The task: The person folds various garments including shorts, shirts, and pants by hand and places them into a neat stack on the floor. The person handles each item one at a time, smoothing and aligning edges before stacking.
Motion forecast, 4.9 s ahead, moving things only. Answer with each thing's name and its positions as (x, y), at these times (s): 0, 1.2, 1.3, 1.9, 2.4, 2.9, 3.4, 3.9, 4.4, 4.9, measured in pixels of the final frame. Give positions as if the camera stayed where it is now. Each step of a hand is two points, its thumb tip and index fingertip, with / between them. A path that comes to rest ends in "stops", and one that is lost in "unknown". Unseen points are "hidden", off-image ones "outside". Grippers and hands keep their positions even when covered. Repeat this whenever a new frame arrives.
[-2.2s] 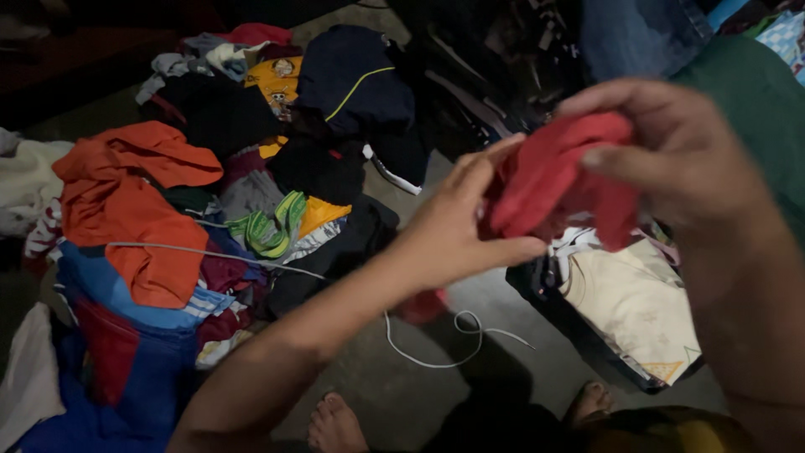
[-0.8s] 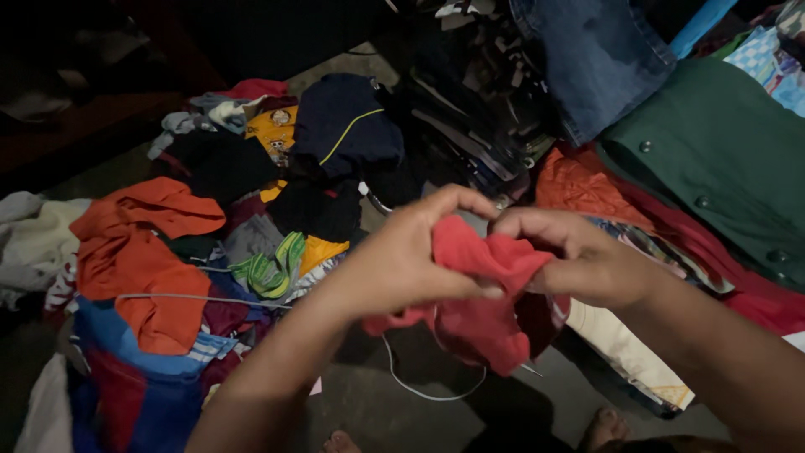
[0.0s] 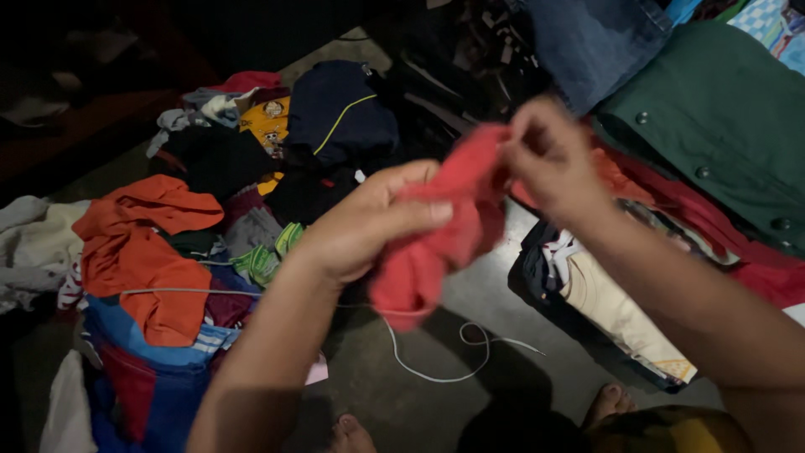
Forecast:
red T-shirt with white stars and number 3: (443, 233) (440, 200) (449, 188) (431, 211) (403, 216) (458, 255) (472, 175) (494, 235) (469, 277) (457, 298)
left hand: (446, 213)/(464, 195) (320, 185)/(309, 173) (317, 192)/(310, 184) (345, 195)/(343, 186) (335, 142)/(323, 134) (433, 233)/(431, 198) (511, 104)/(526, 55) (565, 162)/(574, 103) (592, 282)/(600, 249) (513, 449)/(528, 440)
right hand: (501, 152)/(505, 151) (567, 184)/(499, 168) (596, 194)/(508, 146) (512, 205)/(498, 181) (489, 214)/(482, 177) (543, 249)/(527, 217) (504, 144)/(515, 120) (524, 245)/(493, 207) (525, 214)/(528, 186) (518, 335)/(507, 322)

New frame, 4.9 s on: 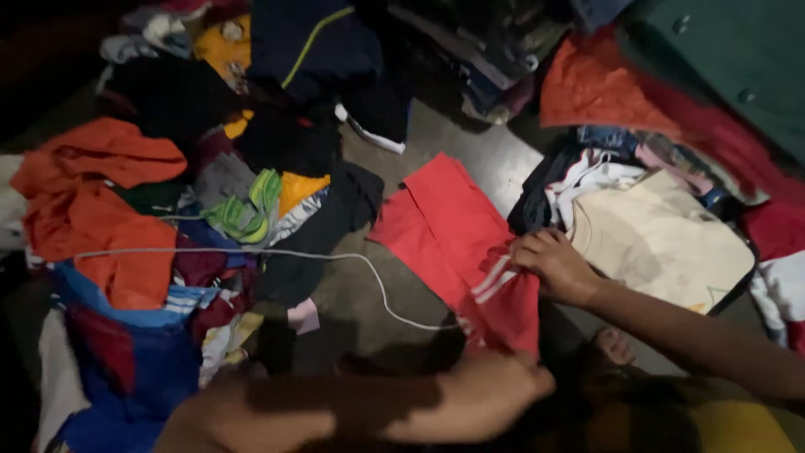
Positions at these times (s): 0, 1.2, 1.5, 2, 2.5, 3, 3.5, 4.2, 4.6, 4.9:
red T-shirt with white stars and number 3: (459, 245) (440, 221) (546, 239) outside outside outside outside (737, 34) stops
left hand: (520, 403)/(536, 393) (507, 282)/(495, 223) (509, 228)/(505, 197) (718, 25)/(708, 34) outside outside outside (528, 120)/(530, 100) (405, 178)/(401, 166) (359, 192)/(364, 184)
right hand: (528, 279)/(516, 266) (476, 238)/(470, 240) (583, 203)/(551, 205) outside outside outside outside (542, 165)/(541, 81) (402, 189)/(393, 157) (370, 211)/(357, 190)

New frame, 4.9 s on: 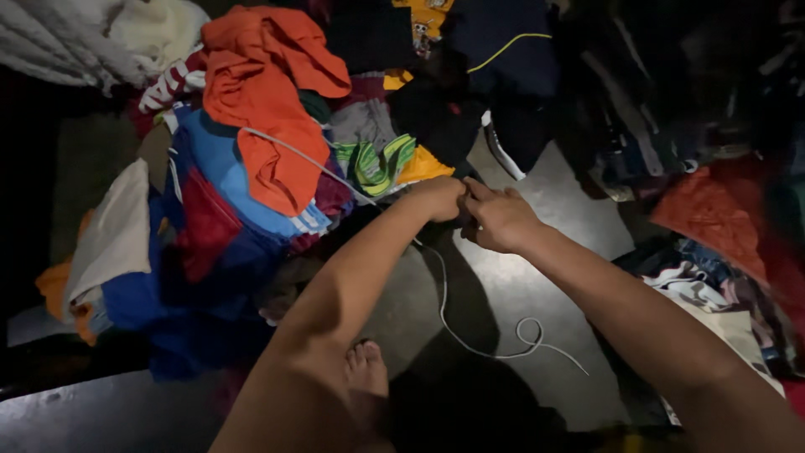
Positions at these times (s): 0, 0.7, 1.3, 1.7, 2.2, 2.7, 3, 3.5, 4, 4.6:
black shorts with red stripes: (434, 120) (439, 109) (563, 214) (519, 235) (520, 239) (565, 265) (614, 203) (690, 199) (653, 223) (717, 278)
left hand: (455, 205)/(461, 200) (472, 140)/(472, 126) (582, 104)/(557, 83) (488, 196)/(499, 185) (473, 257)/(486, 257) (601, 233)/(620, 219) (574, 146)/(622, 126) (569, 137)/(599, 145) (584, 144)/(572, 140) (702, 282)/(664, 258)
right hand: (469, 235)/(465, 208) (493, 223)/(492, 178) (588, 244)/(573, 224) (605, 242)/(602, 225) (529, 334)/(507, 301) (570, 245)/(580, 206) (693, 229)/(686, 191) outside outside/(794, 251) outside

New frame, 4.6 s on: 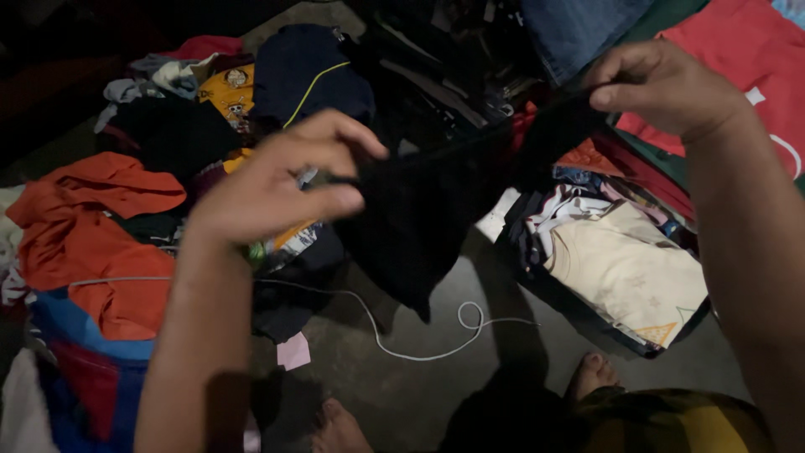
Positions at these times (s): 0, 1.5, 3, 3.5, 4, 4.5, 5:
black shorts with red stripes: (447, 195) (581, 197) outside outside outside outside outside
yellow and brown underwear with orange waistband: hidden hidden (789, 101) (789, 101) (789, 101) (789, 101) (766, 94)
left hand: (373, 214)/(360, 209) (547, 201)/(579, 144) outside outside outside outside (804, 163)/outside
right hand: (591, 100)/(591, 95) (621, 199)/(636, 189) outside outside outside outside outside

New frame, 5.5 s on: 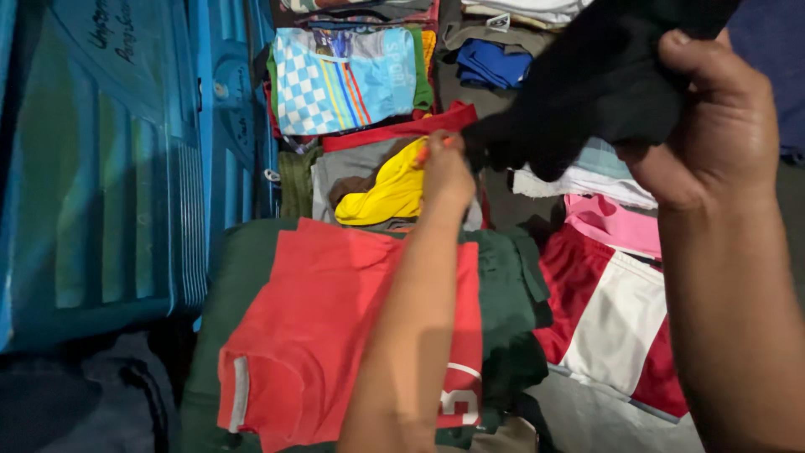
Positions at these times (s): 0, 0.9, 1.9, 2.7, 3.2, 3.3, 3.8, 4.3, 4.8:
black shorts with red stripes: (597, 82) (589, 91) (433, 150) (403, 207) (340, 229) (340, 229) (340, 229) (340, 229) hidden
yellow and brown underwear with orange waistband: (390, 184) (384, 184) (225, 104) (271, 182) (383, 178) (357, 168) (434, 212) (415, 203) (415, 203)
left hand: (457, 160)/(454, 130) (453, 182)/(444, 132) (148, 117)/(51, 71) (238, 171)/(202, 124) (371, 186)/(339, 130) (314, 176)/(285, 139) (391, 227)/(380, 199) (400, 328)/(417, 289) outside
right hand: (670, 51)/(669, 11) (662, 54)/(657, 31) (423, 86)/(417, 68) (473, 207)/(467, 186) (377, 159)/(363, 146) (365, 147)/(349, 132) (481, 207)/(477, 194) (432, 351)/(419, 306) outside

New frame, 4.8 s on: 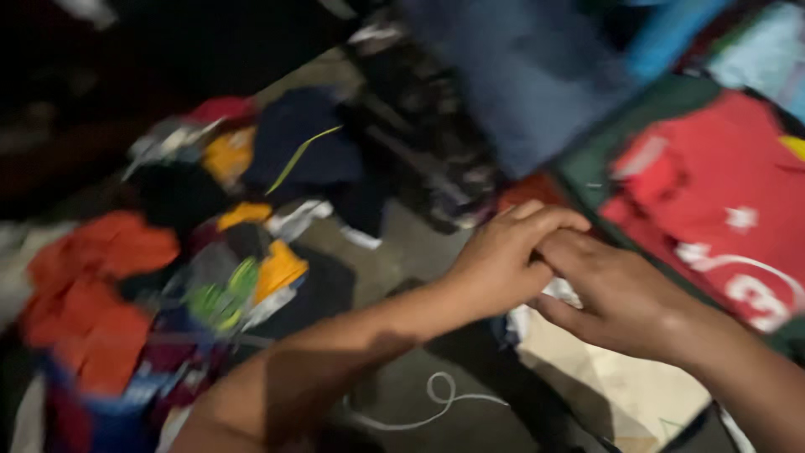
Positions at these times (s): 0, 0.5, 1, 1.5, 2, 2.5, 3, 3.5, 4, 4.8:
grey shorts with maroon panel: (211, 267) (211, 267) (211, 267) (196, 262) (262, 257) (269, 219) (292, 244) (299, 222) (321, 215) (402, 263)
left hand: (542, 267)/(579, 224) (351, 293)/(355, 269) (266, 261)/(249, 246) (257, 253)/(246, 260) (239, 273)/(235, 252) (196, 228)/(197, 201) (231, 220)/(226, 197) (231, 237)/(238, 204) (267, 195)/(257, 183) (361, 278)/(361, 267)
right hand: (540, 304)/(546, 265) (348, 332)/(346, 308) (299, 303)/(269, 269) (319, 296)/(300, 264) (359, 200)/(342, 178) (420, 183)/(412, 164) (434, 183)/(433, 175) (430, 202)/(431, 192) (457, 166)/(463, 151) (471, 254)/(472, 244)

